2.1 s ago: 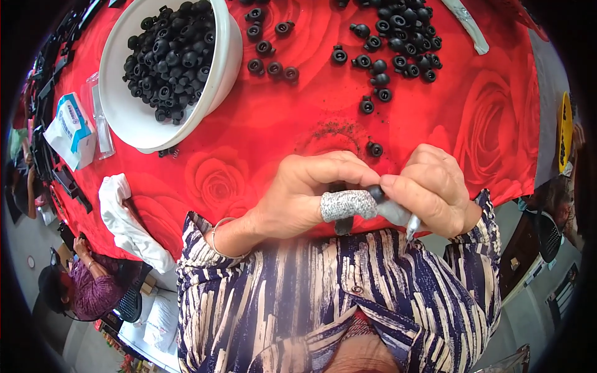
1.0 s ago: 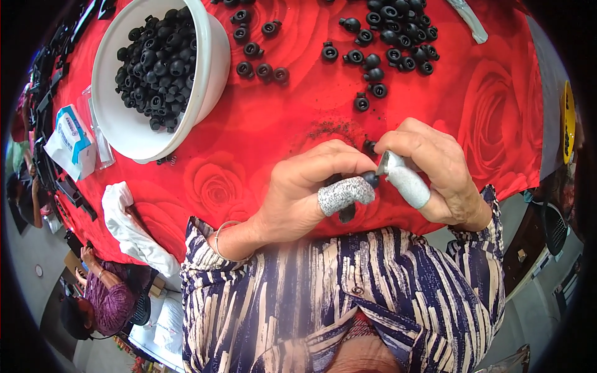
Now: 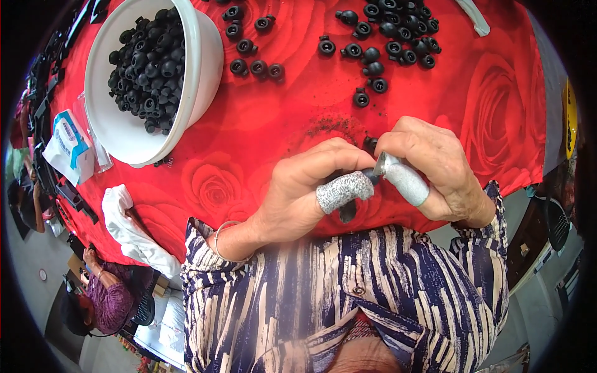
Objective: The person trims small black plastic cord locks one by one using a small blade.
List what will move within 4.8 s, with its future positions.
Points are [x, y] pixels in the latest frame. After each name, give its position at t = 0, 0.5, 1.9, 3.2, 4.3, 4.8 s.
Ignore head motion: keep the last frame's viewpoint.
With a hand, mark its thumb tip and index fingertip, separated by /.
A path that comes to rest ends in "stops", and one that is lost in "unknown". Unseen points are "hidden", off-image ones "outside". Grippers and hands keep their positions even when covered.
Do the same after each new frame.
small blade with white wrapped handle: [382, 164] [366, 212] [425, 184] [407, 217] [415, 166] [381, 162]
black plastic cord lock: [369, 176] [337, 133] [366, 156] [375, 179] [368, 170] [371, 180]
left hand: [363, 192]/[372, 168] [339, 155]/[353, 134] [362, 176]/[368, 147] [360, 181]/[381, 167] [354, 169]/[377, 161] [354, 176]/[375, 163]
right hand: [392, 168]/[384, 151] [379, 204]/[376, 189] [384, 179]/[393, 158] [384, 190]/[383, 166] [401, 191]/[392, 146] [389, 164]/[383, 144]

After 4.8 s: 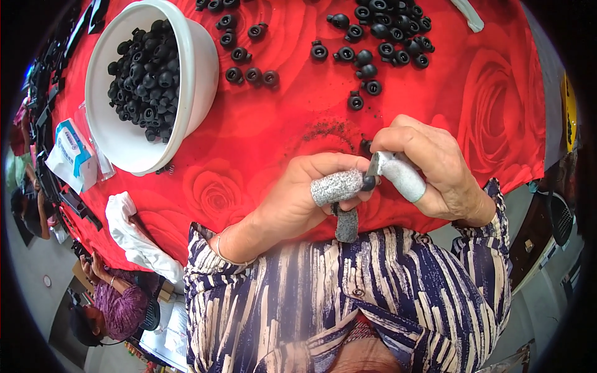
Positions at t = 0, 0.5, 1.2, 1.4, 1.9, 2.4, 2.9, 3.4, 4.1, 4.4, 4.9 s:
small blade with white wrapped handle: [376, 164] [376, 174] [407, 177] [395, 197] [426, 171] [440, 152] [430, 157] [402, 198] [422, 192] [389, 163] [377, 158]
black plastic cord lock: [368, 182] [369, 187] [352, 163] [368, 175] [386, 196] hidden hidden hidden hidden hidden hidden
black plastic cord lock: [368, 147] [368, 147] [368, 147] [368, 147] [368, 147] [368, 147] [376, 135] [367, 179] [361, 179] stops
left hand: [350, 179]/[371, 165] [349, 181]/[372, 169] [335, 162]/[359, 159] [353, 173]/[370, 169] [370, 197]/[378, 191] [182, 126]/[157, 103] [358, 143]/[365, 126] [350, 180]/[361, 163] [355, 188]/[368, 168] [356, 193]/[367, 168] [352, 186]/[365, 160]
right hand: [385, 166]/[378, 147] [387, 174]/[378, 156] [384, 202]/[386, 160] [371, 189]/[369, 160] [387, 177]/[387, 172] [408, 129]/[413, 127] [402, 147]/[407, 131] [368, 189]/[362, 163] [384, 190]/[386, 154] [395, 174]/[381, 147] [384, 168]/[377, 145]

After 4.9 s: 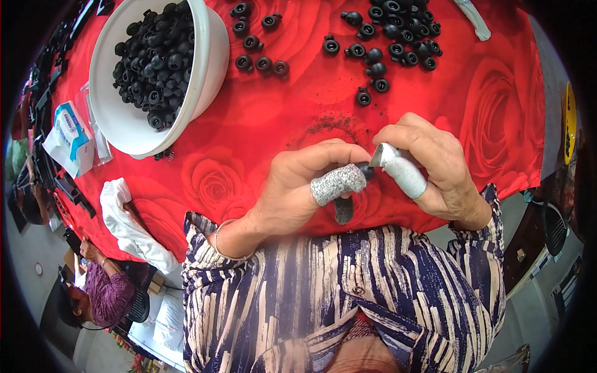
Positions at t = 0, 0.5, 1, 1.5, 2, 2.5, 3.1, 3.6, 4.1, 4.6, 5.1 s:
small blade with white wrapped handle: [381, 156] [378, 159] [374, 165] [401, 169] [407, 216] [396, 158] [381, 166] [379, 163] [379, 166] [391, 205] [412, 214]
black plastic cord lock: [367, 172] [366, 170] [363, 173] [360, 165] [370, 185] [368, 174] [368, 173] [369, 176] [370, 175] [371, 183] [373, 182]
left hand: [355, 181]/[369, 157] [355, 180]/[369, 156] [349, 174]/[364, 153] [344, 166]/[366, 153] [356, 186]/[377, 171] [359, 179]/[373, 167] [358, 184]/[374, 164] [358, 187]/[373, 165] [360, 185]/[372, 164] [358, 183]/[372, 171] [356, 180]/[368, 169]
right hand: [387, 165]/[381, 142] [385, 167]/[380, 144] [377, 184]/[375, 161] [378, 180]/[376, 145] [374, 193]/[372, 174] [393, 173]/[385, 143] [383, 174]/[378, 150] [382, 170]/[380, 146] [385, 176]/[378, 153] [377, 192]/[371, 165] [380, 190]/[393, 186]

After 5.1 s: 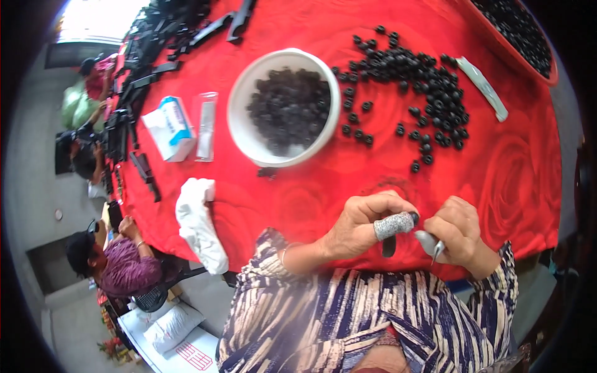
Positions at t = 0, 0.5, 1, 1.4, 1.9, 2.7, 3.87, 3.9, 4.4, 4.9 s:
small blade with white wrapped handle: [437, 250] [445, 226] [446, 221] [440, 219] [428, 244] [431, 260] [417, 211] [417, 212] [405, 235] [420, 205]
black plastic cord lock: [415, 167] [415, 167] [413, 188] [410, 205] [409, 227] [411, 224] [407, 217] [407, 217] [400, 203] [408, 213]
black plastic cord lock: [427, 159] [427, 159] [426, 151] [417, 168] stops
left hand: [402, 219]/[411, 214] [315, 146]/[310, 125] [409, 166]/[418, 155] [403, 205]/[411, 198] [400, 227]/[410, 219] [404, 227]/[415, 220] [400, 224]/[411, 211] [400, 224]/[411, 211] [391, 209]/[403, 199] [397, 214]/[410, 207]
right hand: [418, 233]/[426, 226] [428, 207]/[438, 199] [433, 207]/[444, 193] [420, 216]/[425, 197] [410, 234]/[411, 213] [426, 245]/[417, 221] [421, 216]/[419, 199] [421, 217]/[419, 200] [413, 233]/[412, 215] [420, 211]/[421, 194]

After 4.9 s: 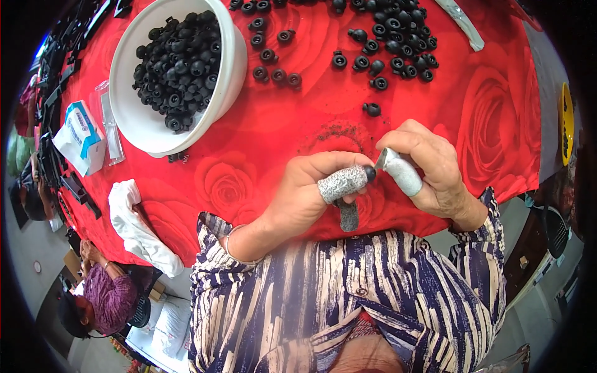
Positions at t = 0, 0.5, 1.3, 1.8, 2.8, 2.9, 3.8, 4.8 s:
small blade with white wrapped handle: [384, 159] [379, 166] [402, 205] [393, 198] [407, 203] [407, 209] [409, 206] [407, 223]
black plastic cord lock: [368, 173] [369, 178] [349, 164] [369, 173] [374, 179] [376, 184] [380, 193] [380, 189]
left hand: [354, 176]/[370, 162] [355, 179]/[370, 164] [338, 164]/[362, 165] [354, 171]/[372, 164] [357, 184]/[371, 168] [357, 186]/[370, 168] [367, 192]/[381, 182] [370, 194]/[383, 182]
right hand: [384, 166]/[383, 145] [385, 170]/[381, 150] [391, 211]/[391, 190] [375, 190]/[375, 162] [378, 185]/[385, 168] [379, 186]/[385, 172] [377, 204]/[378, 179] [391, 199]/[387, 177]

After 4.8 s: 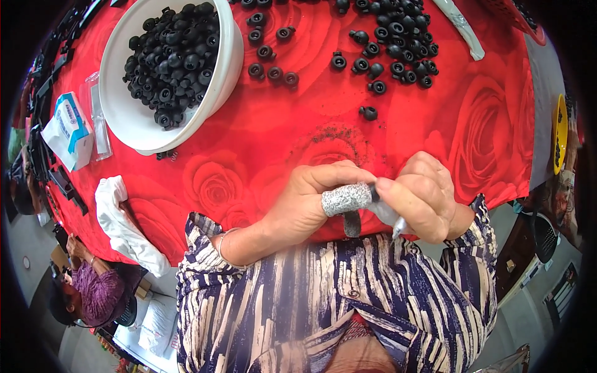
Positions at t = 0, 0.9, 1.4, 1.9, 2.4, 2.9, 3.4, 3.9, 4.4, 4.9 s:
small blade with white wrapped handle: [399, 228] [387, 172] [381, 177] [379, 194] [394, 228] [407, 156] [408, 144] [406, 190] [403, 197] [409, 204]
black plastic cord lock: [368, 113] [368, 113] [368, 113] [368, 113] [368, 113] [368, 113] [371, 141] [371, 168] [373, 184] [377, 187]
left hand: [363, 197]/[376, 185] [360, 191]/[373, 177] [357, 193]/[371, 179] [358, 188]/[372, 180] [356, 198]/[369, 186] [157, 81]/[126, 61] [345, 117]/[362, 101] [360, 177]/[365, 152] [358, 188]/[369, 171] [364, 189]/[373, 180]
right hand: [383, 202]/[382, 181] [387, 179]/[383, 155] [381, 184]/[379, 160] [383, 194]/[379, 173] [370, 200]/[373, 180] [394, 141]/[403, 127] [397, 134]/[407, 117] [378, 185]/[386, 156] [369, 196]/[372, 169] [370, 198]/[374, 173]

